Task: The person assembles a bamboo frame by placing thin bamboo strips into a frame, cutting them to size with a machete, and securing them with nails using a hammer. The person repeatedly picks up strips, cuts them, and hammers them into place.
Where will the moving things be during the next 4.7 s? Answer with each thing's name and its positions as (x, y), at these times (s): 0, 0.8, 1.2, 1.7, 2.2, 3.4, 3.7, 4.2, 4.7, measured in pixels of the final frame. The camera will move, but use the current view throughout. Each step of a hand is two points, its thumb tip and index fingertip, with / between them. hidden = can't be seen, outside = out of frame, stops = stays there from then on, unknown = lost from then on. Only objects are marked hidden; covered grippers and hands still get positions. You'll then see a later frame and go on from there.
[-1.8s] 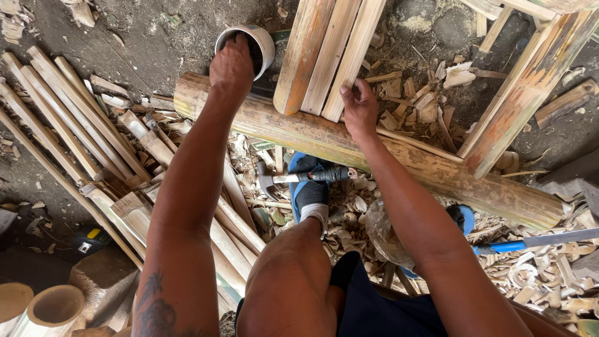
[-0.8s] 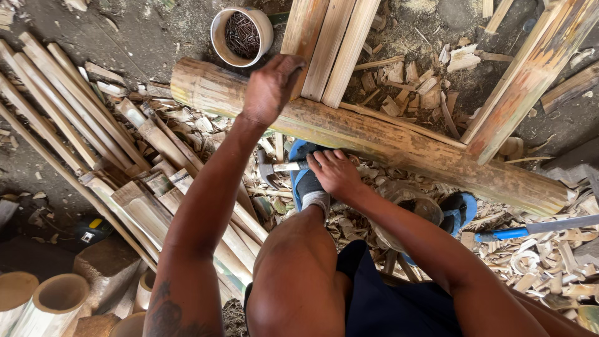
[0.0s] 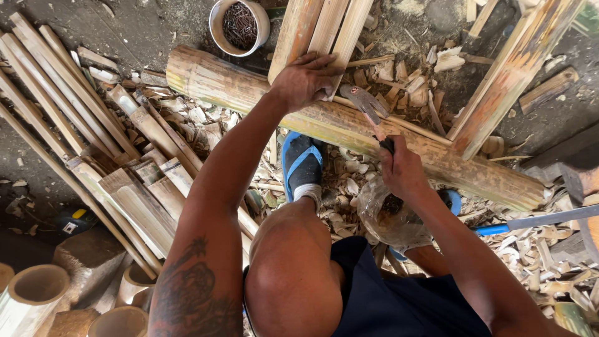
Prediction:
claw hammer with black grip: (376, 124) (372, 130) (372, 130) (380, 127) (355, 113) (362, 89) (389, 63) outside outside
left hand: (323, 97)/(326, 92) (312, 93)/(340, 70) (317, 83)/(342, 61) (317, 80)/(337, 63) (303, 79)/(336, 63) outside outside outside outside
right hand: (381, 150)/(388, 141) (379, 156)/(385, 148) (379, 158)/(378, 153) (379, 147)/(376, 139) (364, 135)/(372, 131) (368, 114)/(376, 115) (386, 90)/(387, 96) outside outside

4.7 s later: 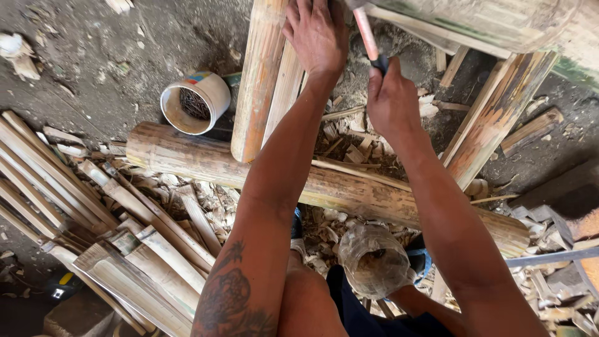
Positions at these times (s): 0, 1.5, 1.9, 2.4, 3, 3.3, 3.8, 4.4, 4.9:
claw hammer with black grip: (369, 42) (389, 89) (392, 134) (390, 141) stops
flat pale bamboo strip: hidden hidden hidden (217, 282) (216, 288) (212, 182) (336, 134) (330, 135) (328, 132)
left hand: (335, 3)/outside (325, 72)/(327, 34) (333, 108)/(323, 77) (197, 240)/(188, 228) (204, 227)/(198, 217) (290, 195)/(299, 186) (323, 144)/(347, 150) (315, 142)/(335, 149) (296, 178)/(336, 171)
right hand: (378, 71)/(382, 70) (390, 122)/(398, 120) (376, 161)/(384, 149) (275, 242)/(270, 233) (274, 237)/(270, 221) (318, 201)/(316, 186) (315, 207)/(317, 201) (318, 188)/(323, 182) (316, 185)/(320, 182)

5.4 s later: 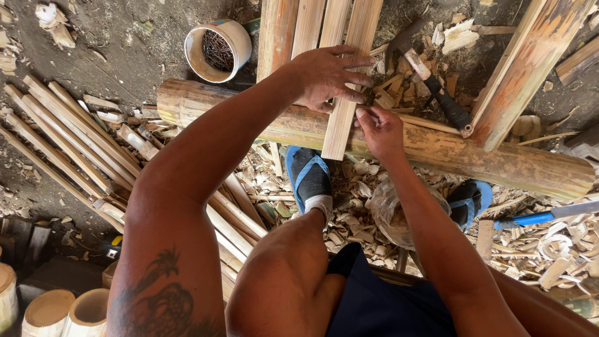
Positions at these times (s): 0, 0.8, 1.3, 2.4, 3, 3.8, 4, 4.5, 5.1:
machete with blue handle: (573, 210) (573, 210) (573, 210) outside outside outside outside outside outside
flat pale bamboo strip: (356, 60) (424, 51) outside outside outside outside outside outside outside
left hand: (326, 113)/(364, 103) (393, 129)/(420, 100) outside outside (589, 132)/outside outside (597, 183)/outside (585, 174)/outside (576, 27)/outside
right hand: (358, 113)/(355, 115) (423, 132)/(420, 124) (558, 189)/(568, 200) outside outside outside outside outside (561, 128)/(575, 114)

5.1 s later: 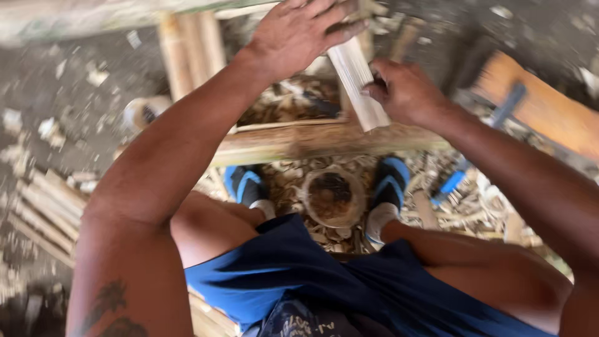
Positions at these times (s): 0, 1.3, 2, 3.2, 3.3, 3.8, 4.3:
claw hammer with black grip: (314, 101) (314, 101) (326, 97) (306, 154) (301, 153) (301, 140) (304, 159)
flat pale bamboo strip: (344, 51) (230, 86) stops
left hand: (317, 39)/(360, 22) (173, 135)/(168, 134) (244, 137)/(247, 130) (261, 143)/(267, 122) (257, 143)/(268, 113) (255, 140)/(261, 104) (251, 140)/(257, 104)
right hand: (363, 94)/(368, 83) (257, 123)/(263, 113) (325, 105)/(327, 85) (312, 166)/(317, 156) (301, 167)/(301, 159) (304, 156)/(310, 150) (307, 161)/(311, 150)

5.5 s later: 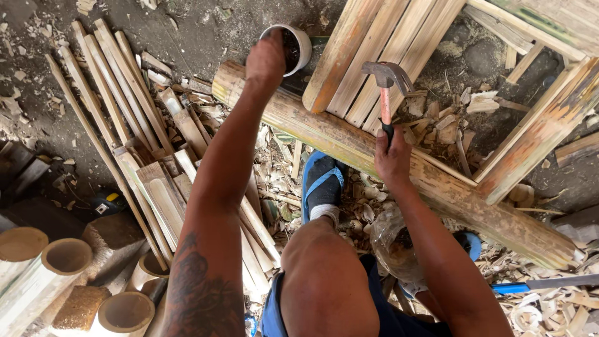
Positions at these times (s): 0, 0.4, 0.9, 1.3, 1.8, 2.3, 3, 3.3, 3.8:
claw hammer with black grip: (386, 108) (417, 107) (518, 36) (510, 30) (534, 35) (491, 19) (480, 28) (424, 65) (383, 98)
left hand: (271, 51)/(271, 41) (334, 25)/(333, 22) (457, 1)/outside (447, 7)/outside (415, 77)/(426, 29) (414, 72)/(423, 25) (414, 71)/(424, 28) (381, 85)/(391, 63) (250, 160)/(252, 152)
right hand: (380, 131)/(383, 135) (402, 133)/(399, 137) (491, 84)/(493, 81) (486, 66)/(492, 63) (503, 76)/(501, 77) (472, 58)/(472, 55) (458, 64)/(463, 62) (410, 103)/(421, 99) (332, 157)/(327, 145)

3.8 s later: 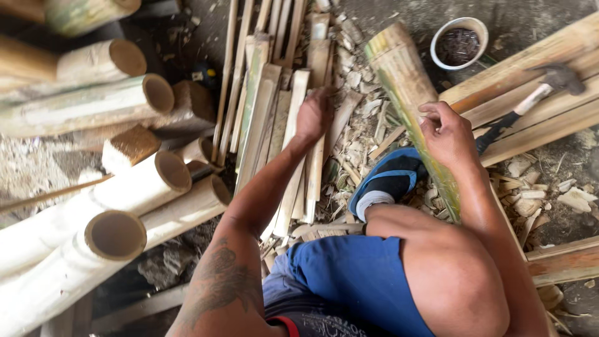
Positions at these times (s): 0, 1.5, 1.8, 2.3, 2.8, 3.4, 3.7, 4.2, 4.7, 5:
flat pale bamboo strip: (316, 145) (449, 73) (513, 104) (494, 107) (490, 114) (487, 121) (484, 121) (485, 122) (583, 146) outside
left hand: (329, 96)/(333, 90) (488, 2)/outside (510, 101)/(511, 86) (486, 109)/(480, 102) (479, 104)/(487, 103) (433, 139)/(475, 150) (433, 142)/(471, 151) (434, 145)/(470, 151) (524, 199)/(562, 194) (587, 279)/outside
right hand: (423, 120)/(424, 107) (431, 111)/(437, 108) (481, 132)/(486, 127) (461, 137)/(461, 137) (462, 138)/(461, 137) (485, 155)/(487, 149) (478, 151)/(476, 147) (453, 154)/(454, 151) (540, 204)/(543, 190) outside

